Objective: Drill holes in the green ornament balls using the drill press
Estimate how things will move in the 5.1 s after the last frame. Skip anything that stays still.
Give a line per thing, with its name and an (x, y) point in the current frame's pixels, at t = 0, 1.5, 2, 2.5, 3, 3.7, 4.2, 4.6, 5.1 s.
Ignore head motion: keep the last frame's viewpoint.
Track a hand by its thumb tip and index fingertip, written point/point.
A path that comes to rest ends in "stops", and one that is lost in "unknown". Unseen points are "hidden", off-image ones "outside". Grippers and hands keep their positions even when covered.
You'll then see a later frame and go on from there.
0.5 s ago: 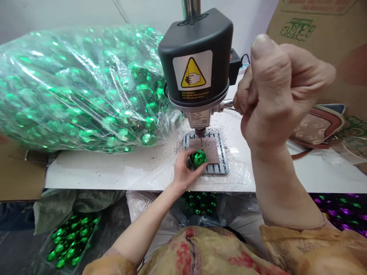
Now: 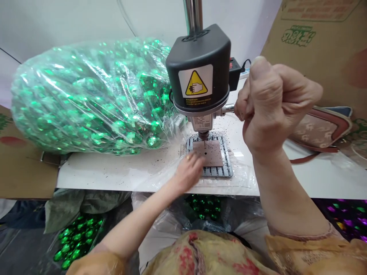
green faceted ornament ball: hidden hidden hidden (188, 137) (195, 143) (206, 149) stops
right hand: (257, 57)/(256, 112) (252, 68)/(252, 115) (254, 70)/(254, 116) (255, 75)/(254, 119) (256, 74)/(257, 120) (256, 80)/(257, 121) (259, 100)/(257, 134) (250, 118)/(255, 144) (239, 135)/(254, 152)

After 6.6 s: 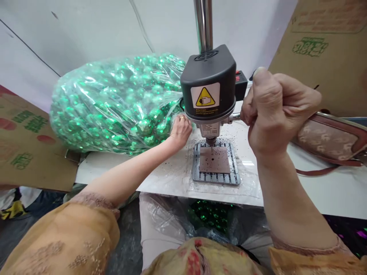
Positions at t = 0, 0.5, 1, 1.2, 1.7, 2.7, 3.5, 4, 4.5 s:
green faceted ornament ball: hidden hidden hidden (191, 134) (200, 148) (213, 155) stops
left hand: (188, 124)/(192, 118) (194, 120)/(190, 111) (187, 127)/(190, 117) (193, 140)/(194, 127) (201, 148)/(195, 143) (216, 162)/(211, 148) stops
right hand: (260, 73)/(256, 115) (258, 75)/(254, 117) (257, 77)/(253, 120) (259, 77)/(258, 120) (257, 77)/(262, 118) (269, 72)/(261, 119) (256, 120)/(264, 143) (252, 137)/(265, 154) unknown

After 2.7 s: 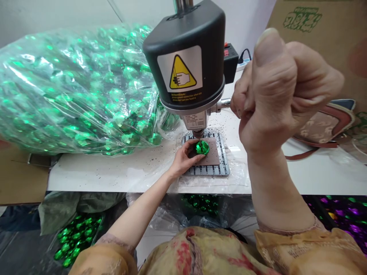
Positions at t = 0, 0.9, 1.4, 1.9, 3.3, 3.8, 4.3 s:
metal drill press feed lever: (227, 103) (224, 109) (227, 112) hidden (226, 102) stops
left hand: (205, 155)/(199, 140) (206, 156)/(200, 141) (206, 156)/(199, 141) (206, 156)/(200, 141) (175, 111)/(177, 103) unknown

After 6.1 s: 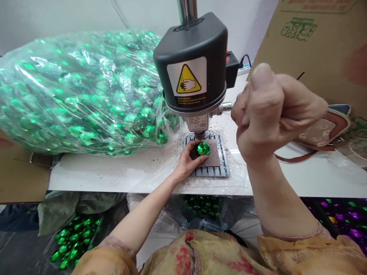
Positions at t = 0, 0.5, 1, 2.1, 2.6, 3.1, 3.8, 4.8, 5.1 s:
metal drill press feed lever: (228, 106) (227, 111) (229, 115) (227, 107) (229, 106) (232, 106) (230, 107) (233, 106) (234, 107)
green faceted ornament ball: hidden hidden hidden hidden hidden hidden (193, 148) (201, 148) (203, 150)
left hand: (208, 156)/(201, 142) (209, 157)/(201, 143) (208, 156)/(201, 143) (188, 154)/(197, 149) unknown
right hand: (258, 69)/(254, 124) (267, 108)/(254, 141) (238, 140)/(251, 153) (252, 23)/(251, 93) (254, 25)/(247, 95) unknown

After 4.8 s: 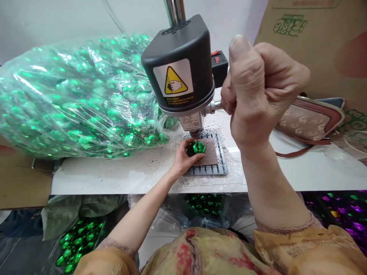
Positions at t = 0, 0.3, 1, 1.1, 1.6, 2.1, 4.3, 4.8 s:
right hand: (229, 45)/(239, 101) (221, 44)/(237, 106) (239, 107)/(246, 136) (236, 112)/(243, 138) (231, 126)/(248, 145) (229, 72)/(235, 121) (236, 70)/(232, 120) (236, 71)/(235, 121)

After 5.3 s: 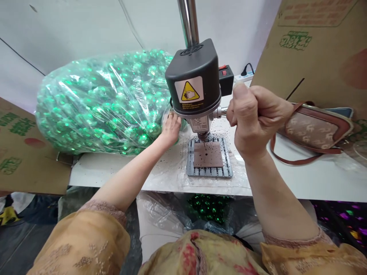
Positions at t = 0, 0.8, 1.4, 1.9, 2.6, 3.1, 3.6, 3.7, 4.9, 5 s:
metal drill press feed lever: (224, 112) (223, 113) (224, 112) (225, 111) (223, 113) (226, 116) (227, 120) (227, 120) (221, 114) (222, 113)
green faceted ornament ball: hidden (196, 147) (200, 148) (205, 149) (207, 150) (208, 151) (207, 151) (208, 151) hidden hidden
left hand: (180, 123)/(183, 114) (195, 145)/(193, 138) (202, 148)/(200, 141) (210, 154)/(203, 143) (212, 156)/(205, 144) (213, 156)/(205, 144) (213, 156)/(205, 144) (213, 156)/(205, 144) (183, 154)/(195, 144) (181, 147)/(190, 139)
right hand: (238, 85)/(238, 123) (236, 85)/(243, 122) (236, 86)/(243, 123) (235, 89)/(241, 123) (236, 105)/(243, 136) (235, 120)/(247, 142) (228, 136)/(245, 152) (229, 133)/(244, 151) (237, 73)/(240, 112) (239, 72)/(240, 112)

